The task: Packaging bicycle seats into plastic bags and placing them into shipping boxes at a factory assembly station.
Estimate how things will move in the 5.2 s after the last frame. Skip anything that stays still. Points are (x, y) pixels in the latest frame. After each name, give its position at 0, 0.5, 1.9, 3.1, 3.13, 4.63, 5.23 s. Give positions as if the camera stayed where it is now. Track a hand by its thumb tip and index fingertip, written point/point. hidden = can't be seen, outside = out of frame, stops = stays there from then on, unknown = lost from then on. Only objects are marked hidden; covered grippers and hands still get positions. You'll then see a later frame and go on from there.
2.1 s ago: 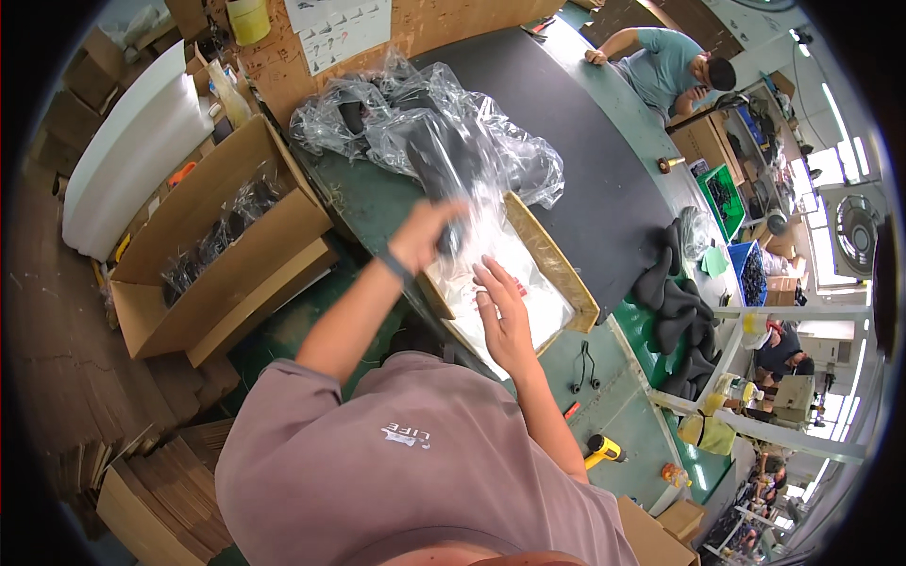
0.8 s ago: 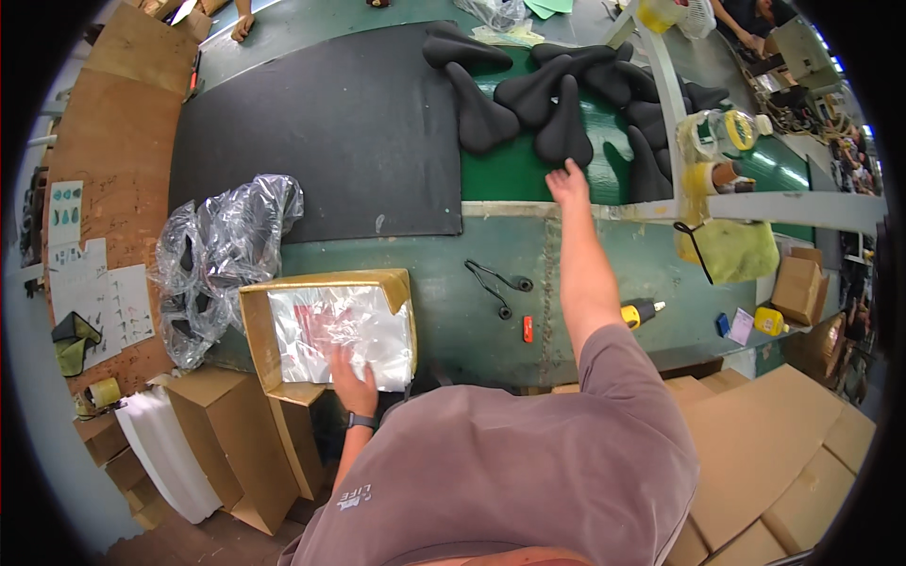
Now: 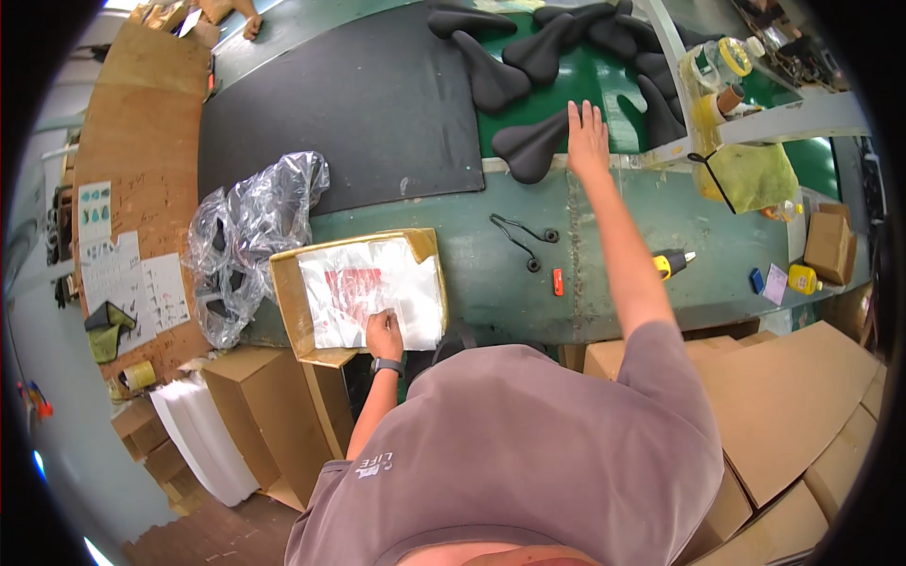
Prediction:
black bicycle seat: (532, 146) (478, 192) (302, 396) (474, 329) (475, 327) (456, 333) (454, 339)
black seat rail with springs: (524, 241) (524, 241) (524, 241) (524, 241) (524, 241) (520, 346) (529, 273)
left hand: (392, 315)/(389, 311) (383, 337)/(381, 330) (304, 349)/(322, 330) (477, 323)/(498, 338) (477, 321)/(498, 336) (491, 321)/(515, 332) (492, 320)/(515, 329)
right hand: (578, 133)/(577, 104) (545, 191)/(558, 168) (408, 377)/(365, 372) (524, 246)/(531, 218) (527, 247)/(532, 217) (503, 329)/(527, 336) (510, 263)/(530, 253)

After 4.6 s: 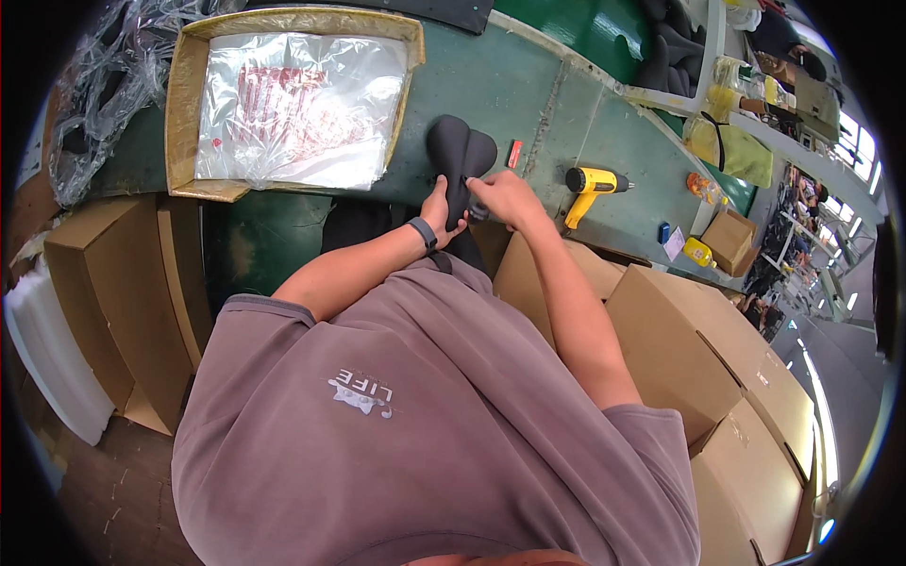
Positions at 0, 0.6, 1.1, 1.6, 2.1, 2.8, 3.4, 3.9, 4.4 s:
black bicycle seat: (459, 160) (459, 159) (462, 156) (464, 198) (460, 197) (445, 130) (502, 61) outside outside
black bicycle seat: (654, 68) (654, 68) (654, 68) (654, 68) (654, 68) (654, 68) (654, 68) (654, 68) (648, 47)
black seat rail with springs: (478, 208) (494, 135) (518, 92) stops
clear plastic bag with red print: (300, 110) (300, 110) (300, 110) (294, 104) (337, 102) (334, 146) (517, 25) outside outside
left hand: (437, 174)/(463, 194) (440, 172)/(464, 190) (451, 183)/(448, 164) (365, 173)/(369, 165) (281, 99)/(277, 103) (262, 125)/(257, 111) (470, 13)/outside outside outside
right hand: (472, 181)/(487, 199) (488, 115)/(502, 116) (464, 160)/(461, 166) (468, 210)/(458, 214) (465, 208)/(451, 210) (457, 198)/(419, 164) (514, 87)/(540, 82) (641, 49)/(672, 52) (623, 27)/(630, 24)

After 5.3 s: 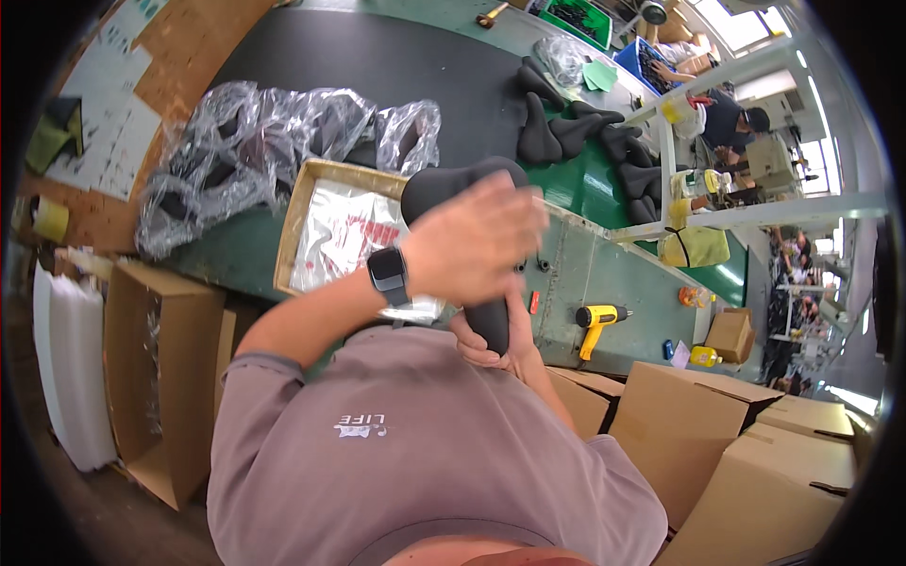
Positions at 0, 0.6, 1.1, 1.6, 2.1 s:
black bicycle seat: (467, 226) (448, 287) (521, 301) (443, 280) (420, 262)
clear plastic bag with red print: (354, 238) (354, 238) (354, 238) (367, 252) (357, 234)
left hand: (515, 277)/(533, 238) (443, 191)/(439, 180) (429, 276)/(422, 271) (406, 267)/(406, 272) (370, 249)/(370, 246)
right hand: (510, 275)/(459, 305) (500, 312)/(441, 345) (496, 347)/(506, 335) (445, 317)/(468, 289) (433, 300)/(440, 270)

